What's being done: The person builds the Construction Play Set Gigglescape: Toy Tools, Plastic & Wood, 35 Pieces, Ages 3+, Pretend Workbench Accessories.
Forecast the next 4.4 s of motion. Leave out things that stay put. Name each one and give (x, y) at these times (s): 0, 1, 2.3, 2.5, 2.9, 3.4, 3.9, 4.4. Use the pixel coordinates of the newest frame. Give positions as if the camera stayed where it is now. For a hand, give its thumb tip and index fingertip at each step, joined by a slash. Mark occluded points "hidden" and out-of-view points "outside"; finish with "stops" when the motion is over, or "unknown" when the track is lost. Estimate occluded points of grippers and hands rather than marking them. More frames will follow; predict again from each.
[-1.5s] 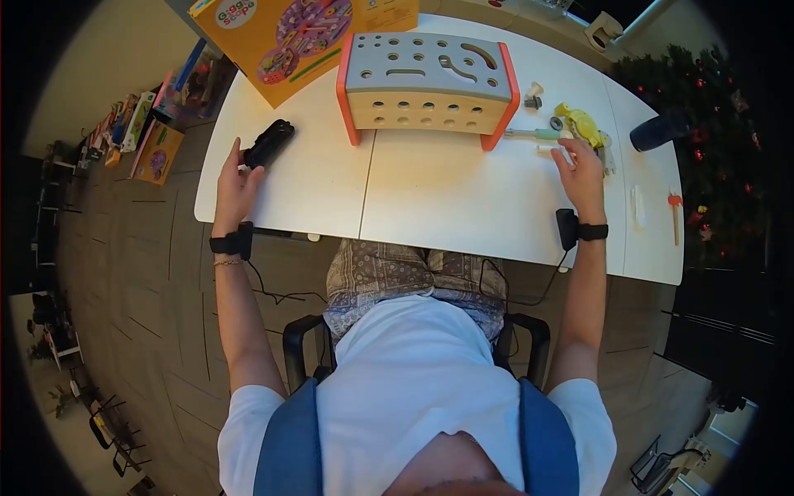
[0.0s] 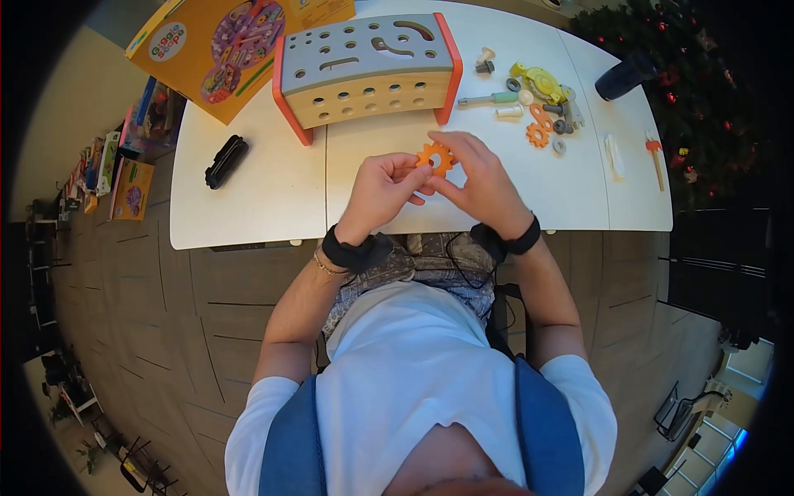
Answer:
wooden toy workbench: (367, 72) (367, 72) (372, 67) stops
orange toy gear: (435, 159) (393, 145) (358, 102) (357, 94) (360, 89) (361, 85) (354, 93) (354, 93)
white toy peg: (509, 113) (419, 156) (361, 108) (359, 102) (361, 100) (361, 95) (353, 100) (353, 100)
left hand: (428, 166)/(433, 165) (387, 164)/(379, 146) (359, 124)/(340, 54) (358, 113)/(343, 54) (349, 99)/(342, 62) (342, 94)/(339, 64) (337, 89)/(335, 60) (335, 87)/(335, 61)
right hand: (430, 175)/(437, 137) (419, 173)/(422, 157) (357, 109)/(365, 88) (365, 98)/(367, 55) (361, 102)/(351, 55) (361, 95)/(358, 52) (551, 77)/(549, 69) (516, 74)/(526, 73)

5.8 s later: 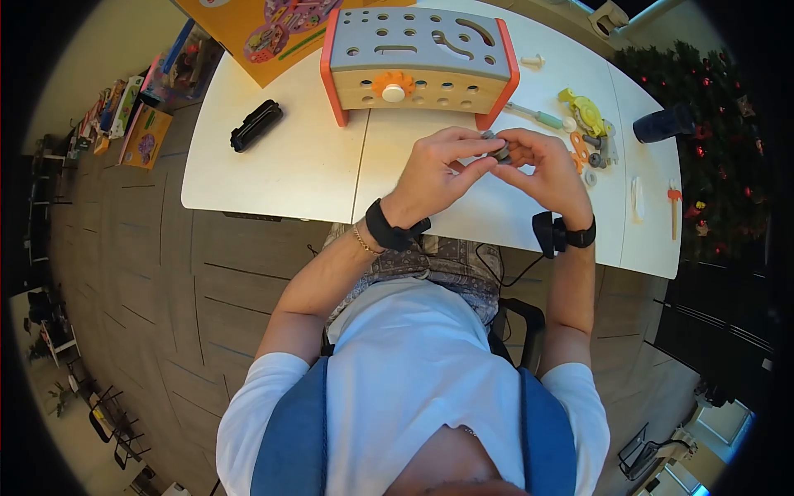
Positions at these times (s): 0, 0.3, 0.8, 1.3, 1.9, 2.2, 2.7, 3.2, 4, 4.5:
wooden toy workbench: (419, 64) (419, 64) (424, 59) (426, 58) (420, 50) (455, 42) (463, 92) (482, 123) (483, 130) (487, 132)
orange toy gear: (393, 86) (393, 86) hidden hidden hidden hidden hidden (411, 126) (410, 134) (412, 137)
white toy peg: (393, 93) (393, 93) hidden hidden hidden hidden (379, 97) (400, 129) stops
gray toy bolt: (500, 153) (475, 145) (444, 87) (452, 80) (444, 73) (459, 19) (402, 45) (416, 76) (421, 77) (423, 80)
gray toy nut: (488, 136) (468, 124) (453, 107) (463, 105) (496, 145) (515, 153) (542, 113) (461, 87) (451, 87) hidden
left hand: (486, 158)/(495, 135) (466, 141)/(469, 127) (440, 87)/(437, 67) (464, 87)/(453, 45) (413, 83)/(468, 78) (422, 61)/(489, 25) (413, 96)/(390, 30) (435, 137)/(407, 63) (433, 146)/(411, 62) (434, 153)/(414, 67)
right hand: (495, 165)/(495, 135) (470, 158)/(470, 122) (450, 103)/(446, 98) (467, 96)/(451, 91) (509, 136)/(490, 132) (517, 146)/(503, 140) (522, 113)/(526, 83) (462, 79)/(454, 77) (455, 65)/(442, 75) (460, 72)/(441, 79)

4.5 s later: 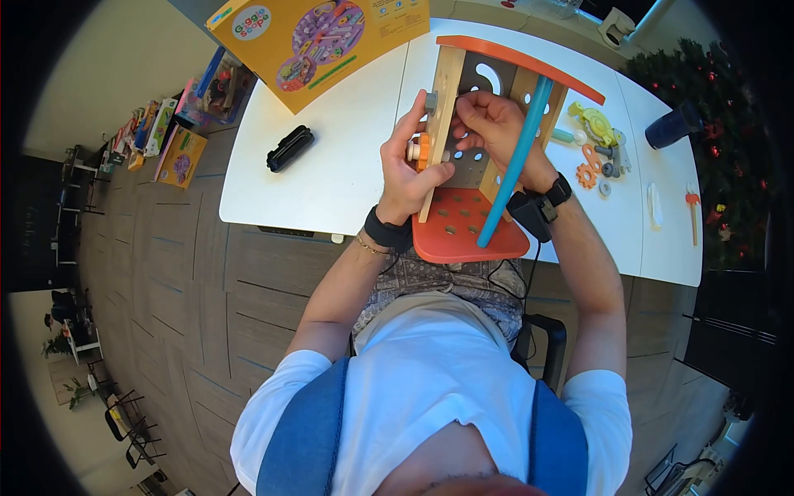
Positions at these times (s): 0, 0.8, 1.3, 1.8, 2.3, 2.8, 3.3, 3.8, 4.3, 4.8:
wooden toy workbench: (489, 144) (499, 151) (460, 119) (424, 114) (437, 109) (432, 107) stops
orange toy gear: (423, 151) (435, 161) (388, 157) (398, 145) (403, 138) (407, 133) (396, 136) (396, 136) (396, 136) hidden
gray toy bolt: (432, 102) (447, 110) (446, 111) (450, 141) (463, 137) stops
white toy bolt: (581, 136) (581, 136) (581, 136) (581, 136) (581, 136) (581, 136) (581, 136) (503, 92) (493, 90) (493, 96)
green-handled toy screwdriver: (561, 135) (561, 135) (561, 135) (561, 135) (561, 135) (561, 135) (561, 135) (553, 136) (547, 136) (564, 119)
left hand: (446, 166)/(424, 91) (455, 178)/(436, 98) (435, 160)/(413, 77) (418, 145)/(459, 152) (434, 137)/(471, 134) (370, 125)/(356, 106) (346, 129)/(326, 109) (504, 96)/(502, 76) (497, 93)/(494, 76) (494, 93)/(498, 77)
right hand: (463, 93)/(450, 100) (470, 93)/(457, 125) (523, 110)/(492, 103) (494, 169)/(515, 69) (500, 151)/(513, 83) (505, 147)/(512, 115) (581, 136)/(581, 126) (506, 107)/(508, 92) (558, 137)/(564, 114) (576, 123)/(577, 111)

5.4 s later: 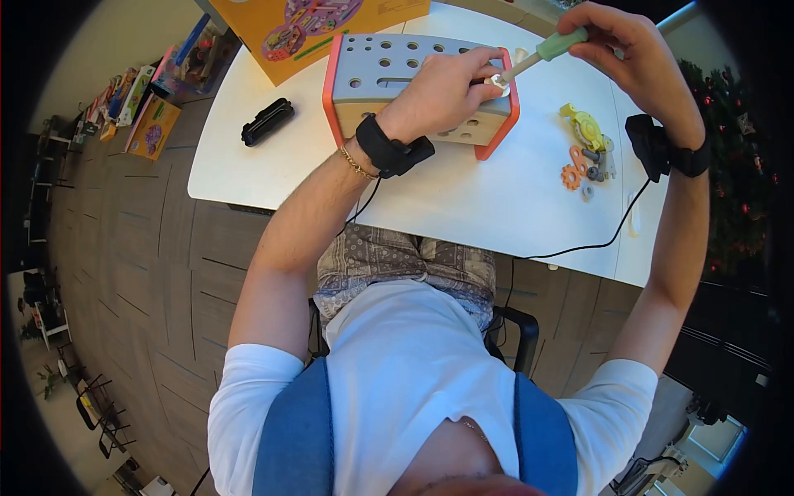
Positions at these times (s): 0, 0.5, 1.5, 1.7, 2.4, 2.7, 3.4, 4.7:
green-handled toy screwdriver: (542, 52) (532, 41) (543, 45) (550, 49) (539, 58) (536, 58) (584, 114) (542, 140)
left hand: (500, 85)/(500, 52) (533, 76)/(524, 24) (531, 74)/(528, 34) (528, 70)/(531, 48) (513, 76)/(522, 56) (509, 78)/(521, 60) (362, 75)/(337, 39) unknown
right hand: (574, 50)/(572, 33) (552, 56)/(544, 22) (558, 54)/(547, 27) (568, 68)/(539, 10) (543, 47)/(553, 37) (541, 50)/(555, 44) (611, 128)/(604, 123) (598, 157)/(603, 148)

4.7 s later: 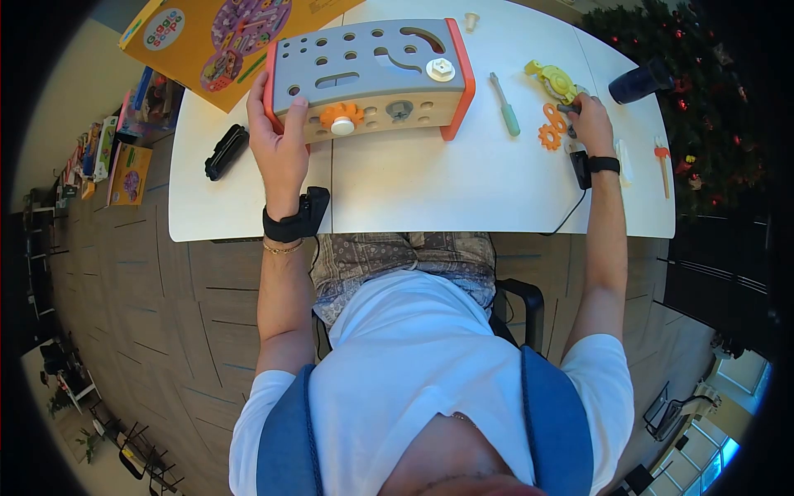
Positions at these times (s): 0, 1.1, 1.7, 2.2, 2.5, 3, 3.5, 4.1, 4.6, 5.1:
wooden toy workbench: hidden (366, 82) (366, 82) (366, 82) (366, 82) (366, 82) (366, 82) (366, 82) (371, 91) (380, 127)
orange toy gear: (341, 118) (341, 118) (341, 118) (341, 118) (341, 118) (341, 118) (341, 118) (352, 123) (362, 128) (371, 177)
white toy peg: (342, 126) (342, 126) (342, 126) (342, 126) (342, 126) (342, 126) (342, 126) (350, 135) (357, 142) (367, 191)
gray toy bolt: (398, 110) (398, 110) (398, 110) (398, 110) (398, 110) (398, 110) (398, 110) (403, 115) (406, 119) (421, 169)
white toy bolt: (440, 69) (440, 69) (440, 69) (440, 69) (440, 69) (440, 69) (440, 69) (442, 73) (443, 75) (465, 124)
orange two-hole plate: (553, 117) (522, 131) (452, 142) (476, 165) (471, 182) (459, 163) (458, 164) (394, 128) (361, 44) (354, 89)
gray toy bolt: (568, 109) (538, 124) (496, 147) (483, 155) (477, 165) (455, 147) (460, 148) (378, 120) (335, 32) (327, 75)
gray toy bolt: (579, 133) (579, 133) (579, 133) (579, 133) (579, 133) (587, 128) (468, 188) (396, 148) (364, 42) (356, 92)
right hand: (571, 110)/(575, 99) (525, 133)/(540, 120) (493, 154)/(498, 147) (478, 155)/(493, 159) (479, 156)/(484, 160) (577, 125)/(584, 119) (473, 189)/(471, 169) (424, 115)/(405, 67) (368, 14)/(364, 18) (353, 54)/(356, 54)

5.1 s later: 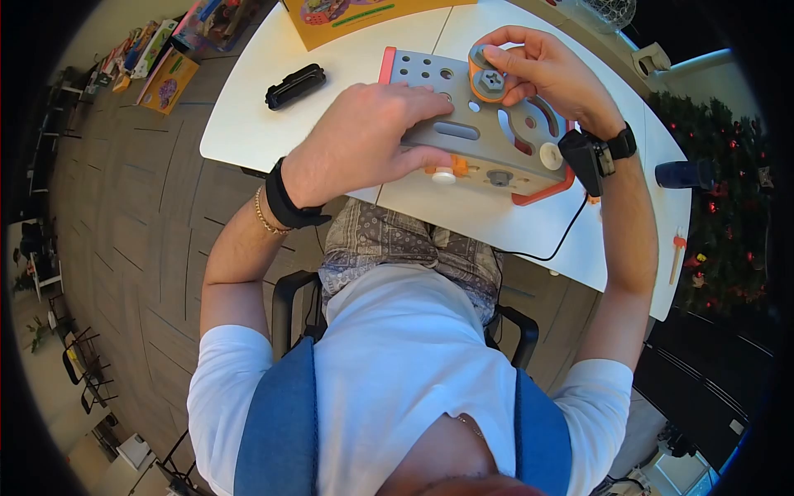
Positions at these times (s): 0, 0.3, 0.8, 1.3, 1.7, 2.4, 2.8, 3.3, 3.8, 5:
green-handled toy screwdriver: hidden hidden hidden hidden hidden hidden hidden (606, 61) (538, 35) (539, 32)
orange two-hole plate: (481, 81) (482, 90) (488, 97) (489, 102) (489, 101) (496, 102) (494, 102) (486, 102) stops
gray toy bolt: (481, 57) (485, 69) (485, 66) (486, 67) (493, 69) (495, 72) (494, 72) (492, 72) (494, 72) (487, 86)
gray toy bolt: (489, 84) (491, 96) (494, 92) (497, 99) (495, 98) (502, 97) (500, 97) (495, 95) (493, 106) (496, 101)
left hand: (434, 162)/(444, 107) (477, 101)/(483, 54) (496, 80)/(496, 66) (502, 83)/(500, 68) (499, 81)/(490, 66) (506, 103)/(499, 64) (507, 103)/(493, 61) (496, 99)/(485, 61) (496, 93)/(495, 61) (531, 56)/(526, 41)
right hand: (487, 50)/(479, 50) (489, 60)/(482, 61) (493, 59)/(482, 59) (497, 63)/(484, 63) (507, 66)/(489, 63) (527, 68)/(514, 54) (568, 155)/(584, 163) (640, 71)/(636, 52) (559, 15)/(562, 1) (553, 15)/outside

